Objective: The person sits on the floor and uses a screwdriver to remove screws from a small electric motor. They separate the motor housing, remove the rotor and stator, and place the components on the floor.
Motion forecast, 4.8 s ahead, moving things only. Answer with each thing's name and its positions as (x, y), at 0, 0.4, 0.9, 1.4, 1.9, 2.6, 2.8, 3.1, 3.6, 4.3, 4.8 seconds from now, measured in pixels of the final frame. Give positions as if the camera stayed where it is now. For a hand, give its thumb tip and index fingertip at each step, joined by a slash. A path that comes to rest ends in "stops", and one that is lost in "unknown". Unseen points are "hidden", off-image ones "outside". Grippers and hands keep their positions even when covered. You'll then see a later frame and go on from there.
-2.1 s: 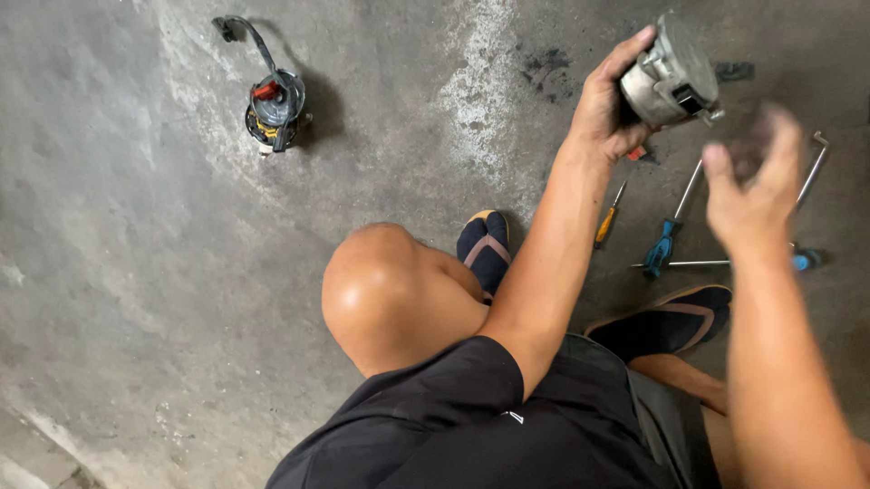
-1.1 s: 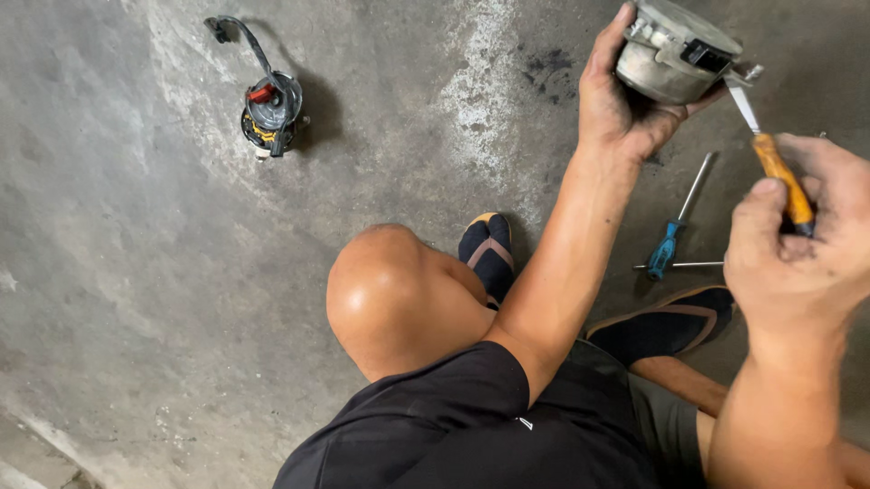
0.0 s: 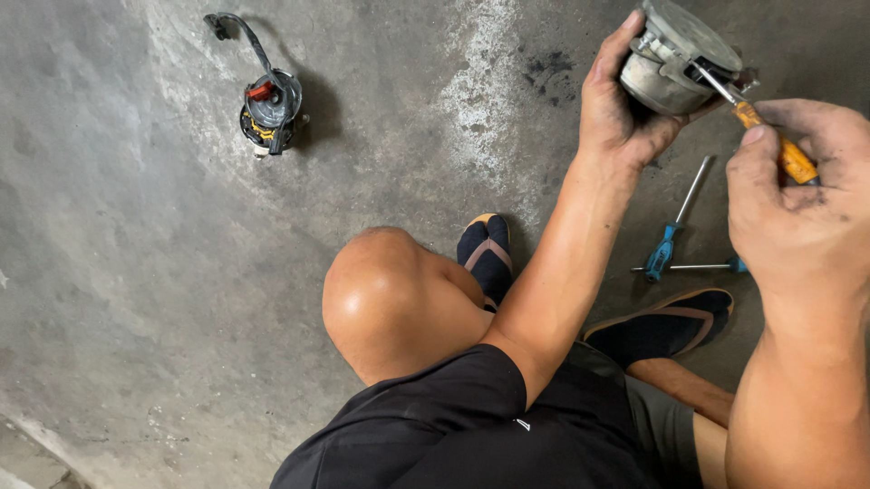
grey metal motor housing: (674, 68) (676, 65) (679, 71) (681, 72) (667, 71) (667, 68) (667, 68) (664, 72) (646, 73) (644, 74) (631, 63)
round grey motor end cover: (692, 34) (697, 31) (700, 37) (704, 36) (685, 37) (685, 31) (683, 31) (682, 35) (657, 33) (649, 39) (632, 32)
small orange-handled screwdriver: (754, 125) (740, 119) (730, 133) (709, 142) (753, 156) (790, 162) (794, 159) (809, 160) (760, 150) (757, 150) (693, 147)
left hand: (628, 33)/(678, 24) (626, 33)/(693, 19) (629, 34)/(688, 23) (632, 37)/(690, 22) (615, 29)/(674, 25) (604, 24)/(685, 9) (604, 32)/(681, 12) (613, 54)/(652, 34) (586, 66)/(636, 29) (569, 84)/(652, 17) (551, 85)/(626, 18)
right hand: (755, 141)/(763, 127) (750, 139)/(755, 128) (740, 147)/(747, 140) (705, 160)/(715, 153) (751, 184)/(763, 171) (791, 193)/(793, 178) (793, 195)/(797, 178) (805, 187)/(805, 177) (734, 158)/(741, 163) (717, 169)/(727, 172) (655, 171)/(682, 160)

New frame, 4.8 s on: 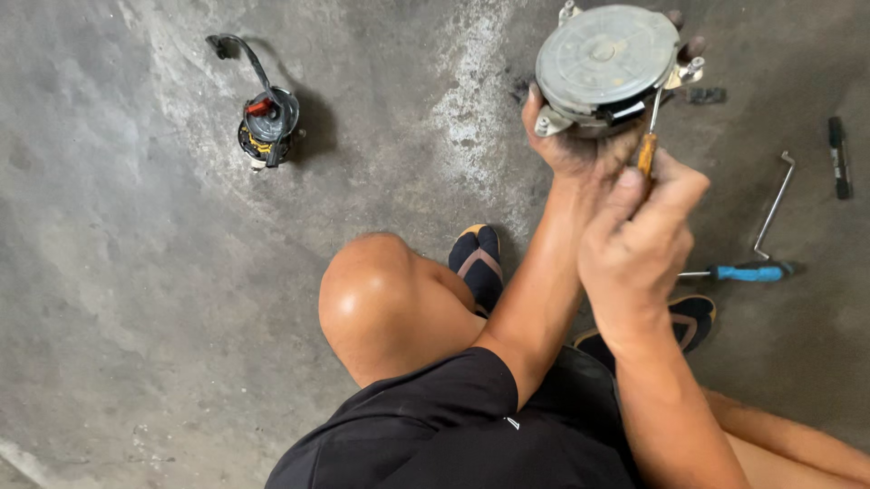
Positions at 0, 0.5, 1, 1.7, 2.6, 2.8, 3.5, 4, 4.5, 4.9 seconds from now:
grey metal motor housing: (606, 82) (528, 109) (592, 131) (603, 148) (618, 163) (615, 161) (598, 157) (618, 166) (611, 161) (603, 158)
round grey motor end cover: (606, 54) (530, 99) (603, 124) (664, 137) (748, 134) (745, 146) (727, 148) stops
black and yellow brush holder plate: hidden hidden hidden hidden (621, 164) (616, 161) (599, 156) (630, 163) (621, 156) (616, 155)
small orange-handled screwdriver: (648, 147) (579, 233) (630, 231) (630, 231) hidden hidden hidden hidden hidden hidden
left hand: (534, 102)/(601, 42) (463, 116)/(529, 62) (548, 110)/(594, 103) (593, 119)/(626, 120) (589, 128)/(632, 133) (577, 125)/(623, 132) (560, 120)/(606, 121) (608, 114)/(652, 116) (598, 106)/(642, 116) (585, 121)/(623, 128)
right hand: (628, 177)/(652, 167) (578, 243)/(585, 231) (623, 178)/(675, 136) (633, 164)/(671, 124) (795, 150)/(767, 129) (791, 155)/(773, 134) (745, 157)/(762, 147) (639, 160)/(646, 144) (644, 166)/(649, 155) (648, 163)/(658, 160)

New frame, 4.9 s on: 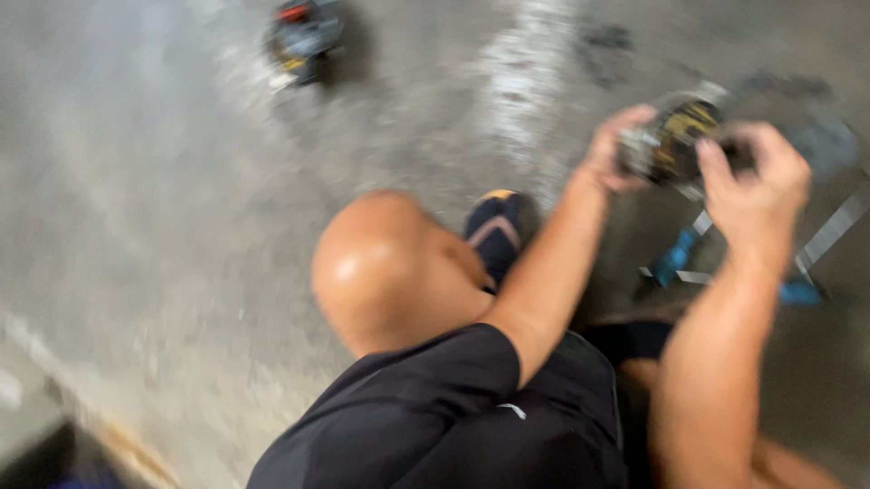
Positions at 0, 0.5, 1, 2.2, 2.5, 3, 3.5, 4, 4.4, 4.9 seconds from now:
grey metal motor housing: (666, 139) (641, 130) (637, 130) (646, 131) (645, 130) (648, 132) (691, 125) (779, 177) (778, 179) (790, 166)
black and yellow brush holder plate: (682, 139) (644, 129) (640, 130) (650, 130) (649, 130) (651, 132) (698, 125) (808, 183) (800, 185) (817, 171)
left hand: (657, 92)/(698, 108) (599, 103)/(668, 108) (596, 97)/(657, 103) (604, 99)/(681, 107) (604, 98)/(682, 106) (605, 100)/(683, 107) (652, 77)/(721, 84) (777, 128)/(829, 144) (772, 129)/(815, 148) (772, 111)/(825, 135)
right hand: (718, 154)/(731, 152) (809, 158)/(821, 151) (806, 155)/(813, 142) (793, 154)/(814, 144) (804, 152)/(816, 142) (803, 148)/(818, 142) (778, 147)/(859, 77) (740, 244)/outside (757, 244)/(847, 116) (768, 223)/(854, 115)

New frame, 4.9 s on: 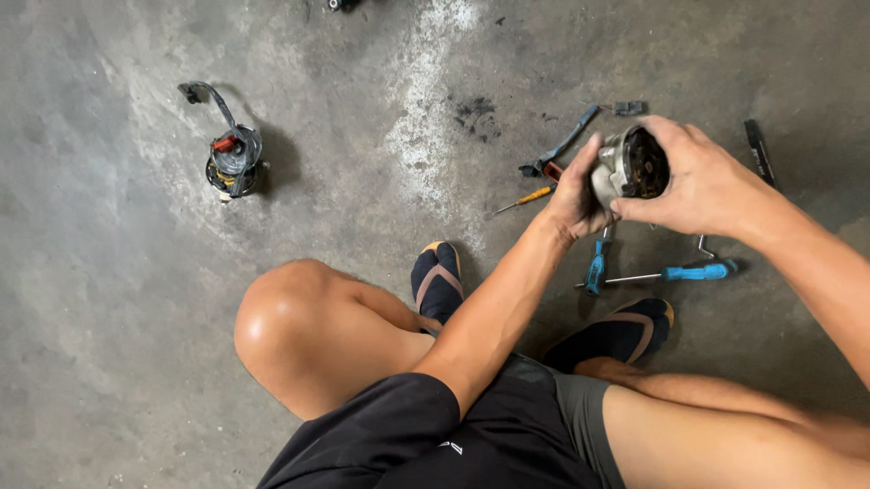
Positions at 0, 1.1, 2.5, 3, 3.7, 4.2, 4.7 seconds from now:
grey metal motor housing: (625, 166) (568, 136) (600, 131) (612, 133) (610, 137) (614, 136) (599, 148)
black and yellow brush holder plate: (644, 164) (581, 122) (613, 114) (626, 116) hidden hidden (606, 144)
large blue and black screwdriver: (601, 247) (601, 247) (643, 278) (656, 247) (653, 224) (656, 238) (644, 308)
left hand: (598, 131)/(645, 139) (568, 130)/(586, 117) (589, 104)/(608, 110) (605, 108)/(622, 118) (613, 112)/(623, 127) (613, 110)/(626, 119) (567, 156)/(607, 126)
right hand: (621, 211)/(646, 120) (647, 208)/(659, 180) (614, 267)/(628, 272) (618, 239)/(639, 230) (622, 218)/(637, 214) (625, 237)/(640, 224) (612, 291)/(624, 283)

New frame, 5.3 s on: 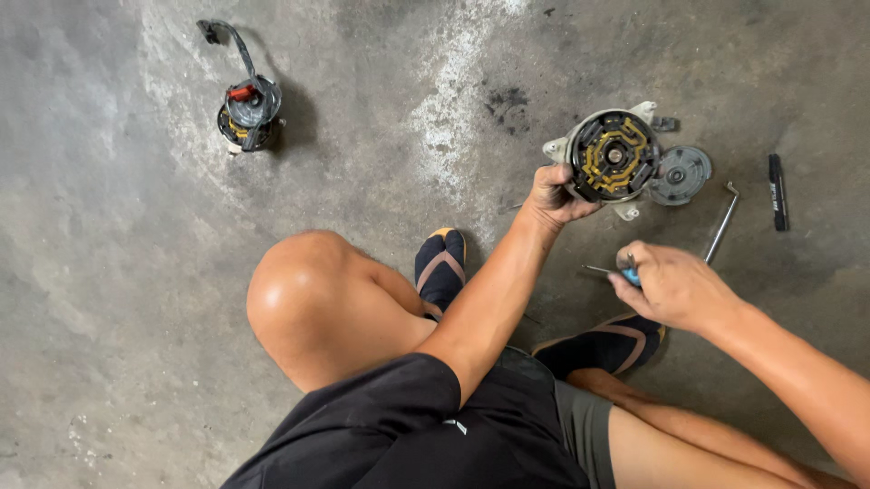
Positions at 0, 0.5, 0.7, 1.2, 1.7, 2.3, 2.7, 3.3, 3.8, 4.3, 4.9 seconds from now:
grey metal motor housing: (609, 156) (607, 144) (618, 150) (628, 150) (592, 118) (584, 113) (586, 113) (584, 111) (578, 105) (593, 112) (573, 161)
black and yellow brush holder plate: (614, 155) (625, 138) (631, 145) (640, 136) (600, 110) (591, 100) (591, 104) (590, 97) (581, 100) (597, 106) (576, 162)
large blue and black screwdriver: (633, 274) (719, 216) (697, 208) (716, 211) (672, 221) (657, 214) (666, 216) (641, 220) (628, 224) (614, 223) (551, 272)
left hand: (570, 166)/(622, 130) (568, 104)/(620, 101) (586, 127)/(626, 118) (612, 136)/(626, 113) (576, 122)/(574, 78) (563, 108)/(572, 82) (566, 118)/(557, 77) (556, 114)/(558, 80) (560, 136)/(545, 74) (571, 147)/(564, 78) (530, 197)/(564, 104)
right hand: (611, 278)/(627, 257) (670, 208)/(704, 169) (644, 201)/(693, 151) (688, 214)/(720, 158) (659, 249)/(667, 187) (643, 233)/(650, 176) (657, 240)/(659, 176) (628, 234)/(640, 176) (617, 246)/(622, 182) (605, 246)/(615, 190) (570, 285)/(566, 275)

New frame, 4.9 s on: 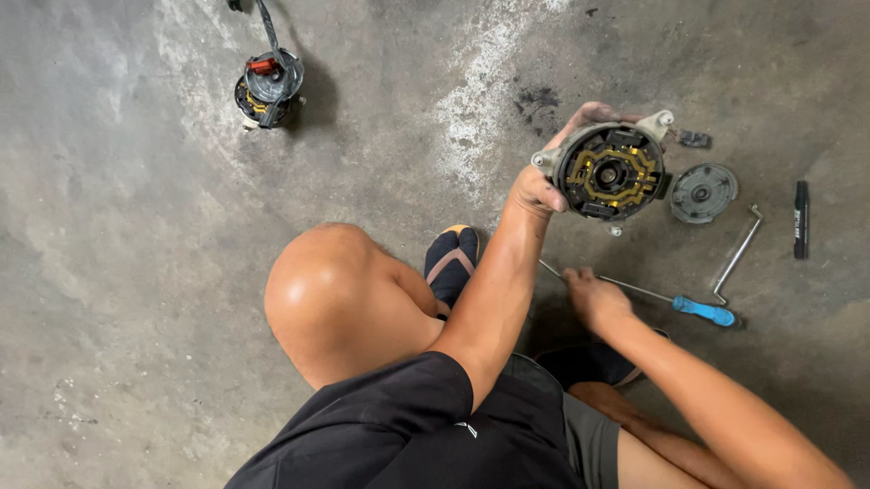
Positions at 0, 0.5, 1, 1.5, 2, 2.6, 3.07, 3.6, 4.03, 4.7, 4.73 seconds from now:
grey metal motor housing: (608, 171) (667, 157) (696, 172) (733, 172) (702, 178) (657, 154) (669, 141) (666, 143) (621, 138) (633, 136) (631, 136)
black and yellow brush holder plate: (610, 173) (685, 156) (718, 172) (760, 181) (758, 187) (847, 170) outside (869, 170) (860, 166) (869, 163) (869, 164)
left hand: (559, 205)/(605, 112) (647, 176)/(686, 102) (695, 182)/(728, 123) (709, 199)/(747, 111) (688, 157)/(721, 122) (637, 107)/(670, 117) (637, 99)/(685, 96) (636, 100)/(682, 98) (610, 92)/(646, 100) stops
right hand: (578, 292)/(574, 282) (570, 283)/(578, 253) (763, 210)/(833, 135) (696, 230)/(830, 135) (675, 230)/(827, 149) (743, 193)/outside (760, 196)/outside (751, 198)/outside (749, 198)/outside stops

